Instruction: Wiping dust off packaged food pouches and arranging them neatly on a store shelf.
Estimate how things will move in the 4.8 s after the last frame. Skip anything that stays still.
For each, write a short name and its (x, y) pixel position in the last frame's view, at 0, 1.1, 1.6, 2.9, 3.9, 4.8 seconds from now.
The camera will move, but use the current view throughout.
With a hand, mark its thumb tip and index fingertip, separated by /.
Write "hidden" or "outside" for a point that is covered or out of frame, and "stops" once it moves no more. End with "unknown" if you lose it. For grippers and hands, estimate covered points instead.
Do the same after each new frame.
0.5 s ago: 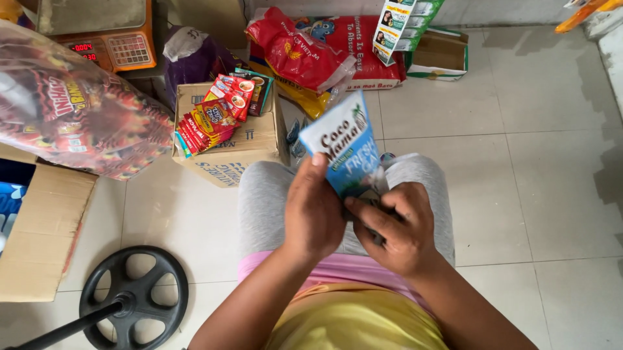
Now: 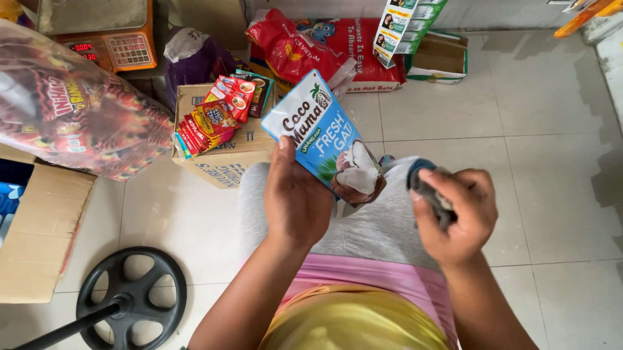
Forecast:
blue Coco Mama coconut milk pouch: (331, 142) (350, 168) (375, 194) (354, 159) (343, 163) (390, 205)
dark gray cleaning cloth: (431, 192) (369, 222) (397, 198) (408, 187) (404, 187) (430, 175)
left hand: (282, 139)/(307, 118) (315, 150)/(351, 141) (346, 175)/(374, 175) (325, 157)/(344, 140) (313, 157)/(379, 151) (375, 195)/(400, 206)
right hand: (410, 196)/(420, 175) (368, 238)/(364, 212) (385, 192)/(396, 170) (407, 187)/(394, 161) (387, 191)/(397, 171) (405, 169)/(418, 156)

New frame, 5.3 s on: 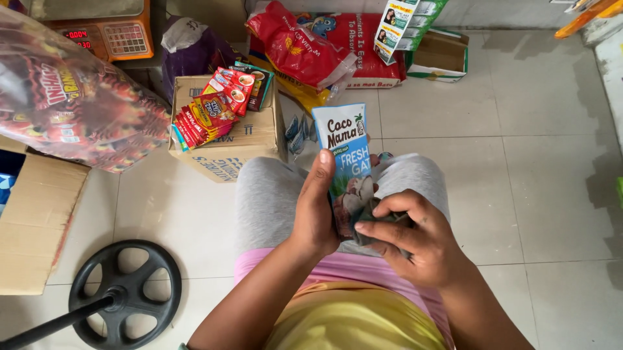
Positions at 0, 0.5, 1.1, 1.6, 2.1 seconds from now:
blue Coco Mama coconut milk pouch: (349, 169) (346, 172) (376, 182) (363, 174) (393, 218)
dark gray cleaning cloth: (380, 219) (391, 220) (395, 215) (362, 240) (435, 185)
left hand: (322, 154)/(358, 148) (319, 156)/(360, 149) (347, 172)/(382, 175) (330, 161)/(378, 151) (375, 202)/(400, 192)
right hand: (368, 244)/(360, 230) (379, 243)/(362, 238) (380, 235)/(377, 225) (361, 247)/(358, 230) (408, 177)/(420, 163)

